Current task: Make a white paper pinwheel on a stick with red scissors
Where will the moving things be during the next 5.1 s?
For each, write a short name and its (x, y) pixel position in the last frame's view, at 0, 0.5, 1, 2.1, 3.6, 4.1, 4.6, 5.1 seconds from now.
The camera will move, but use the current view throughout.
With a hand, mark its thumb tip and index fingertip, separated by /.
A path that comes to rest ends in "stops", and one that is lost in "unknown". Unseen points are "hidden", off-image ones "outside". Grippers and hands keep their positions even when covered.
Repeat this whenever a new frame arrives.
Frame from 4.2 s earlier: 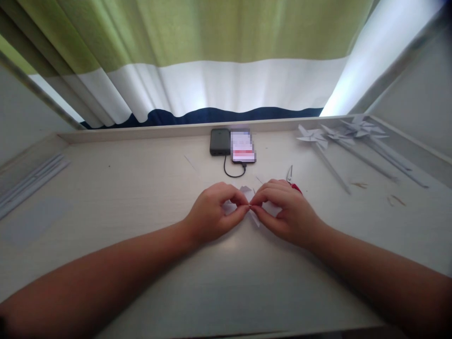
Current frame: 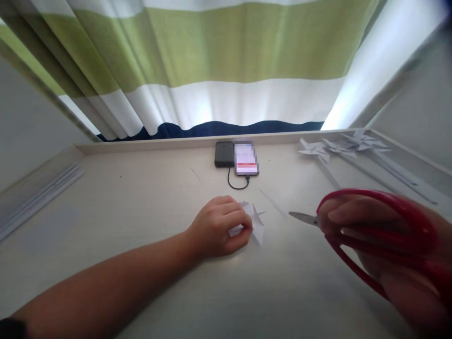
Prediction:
white folded paper pinwheel: (252, 221) (251, 221) (249, 219) (251, 229) (253, 232) (253, 230) (258, 226) (250, 221)
red-handled scissors: (353, 228) (352, 242) (386, 207) hidden hidden hidden hidden (293, 216)
left hand: (247, 229)/(249, 231) (243, 227)/(246, 229) (242, 225)/(245, 227) (249, 237)/(247, 242) (253, 242)/(255, 247) (253, 242)/(256, 247) (251, 240)/(258, 243) (243, 229)/(245, 230)
right hand: (374, 278)/(341, 222) (338, 291)/(324, 216) (323, 206)/(338, 206) unknown

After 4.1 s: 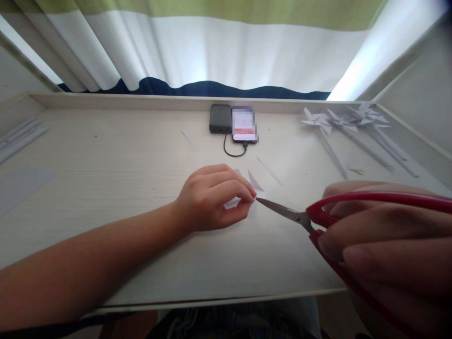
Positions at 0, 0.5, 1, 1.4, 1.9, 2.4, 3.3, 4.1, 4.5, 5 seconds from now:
white folded paper pinwheel: (251, 188) (256, 185) (247, 181) (248, 179) (249, 190) (248, 188) (251, 181) (241, 202) (243, 198) (245, 178)
red-handled scissors: hidden hidden (290, 181) (305, 171) stops
left hand: (250, 201)/(254, 204) (248, 199)/(256, 200) (239, 190)/(242, 190) (243, 187)/(243, 180) (249, 194)/(243, 181) (247, 190)/(243, 179) (248, 188)/(242, 182) (232, 196)/(249, 183) (232, 192)/(243, 181) (233, 180)/(227, 172)

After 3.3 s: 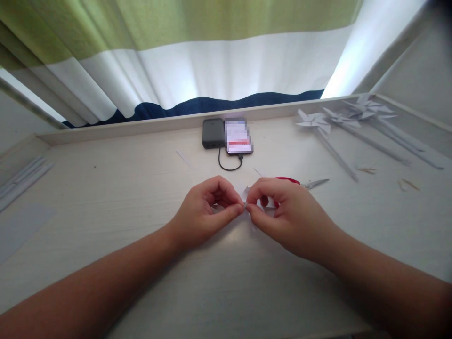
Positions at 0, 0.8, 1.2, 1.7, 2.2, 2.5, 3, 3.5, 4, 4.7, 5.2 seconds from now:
white folded paper pinwheel: (246, 203) (239, 226) (241, 221) (241, 197) (239, 195) (236, 190) (236, 194) (235, 198) (236, 202) (239, 190) (239, 186)
left hand: (244, 212)/(237, 205) (230, 220)/(246, 203) (230, 214)/(240, 201) (229, 200)/(223, 192) (225, 202)/(230, 196) (227, 198)/(230, 196) (226, 200)/(229, 200) (225, 204)/(228, 202) (225, 201)/(231, 198) (230, 200)/(230, 190) (230, 204)/(229, 191)
right hand: (252, 208)/(251, 213) (260, 216)/(255, 221) (262, 207)/(255, 208) (271, 186)/(268, 186) (266, 191)/(263, 190) (265, 191)/(263, 192) (246, 207)/(241, 199) (242, 204)/(242, 193) (250, 203)/(249, 202) stops

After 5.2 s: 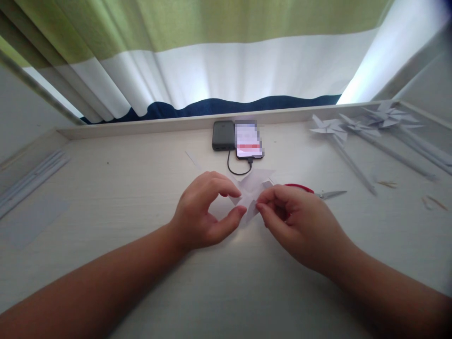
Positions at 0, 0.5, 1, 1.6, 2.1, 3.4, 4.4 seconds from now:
left hand: (240, 211)/(241, 197) (245, 213)/(253, 204) (248, 215)/(251, 208) (247, 218)/(250, 212) (248, 217)/(247, 217) (247, 217)/(248, 219) (244, 215)/(246, 218)
right hand: (262, 209)/(259, 212) (261, 212)/(259, 215) (260, 214)/(257, 218) (258, 215)/(258, 220) (260, 216)/(258, 219) (260, 217)/(256, 216) (258, 215)/(257, 224)

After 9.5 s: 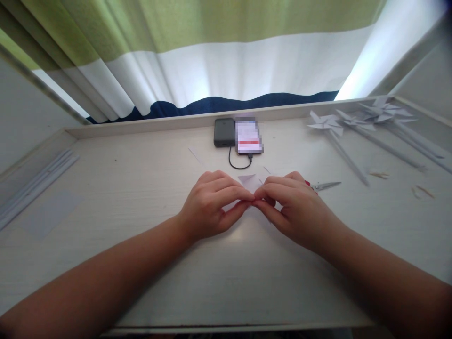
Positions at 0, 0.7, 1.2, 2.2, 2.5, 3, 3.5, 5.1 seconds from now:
left hand: (247, 205)/(254, 201) (250, 203)/(254, 199) (245, 199)/(247, 200) (246, 203)/(249, 202) (248, 204)/(252, 202) (246, 203)/(250, 205) (244, 204)/(249, 207) (239, 195)/(240, 196)

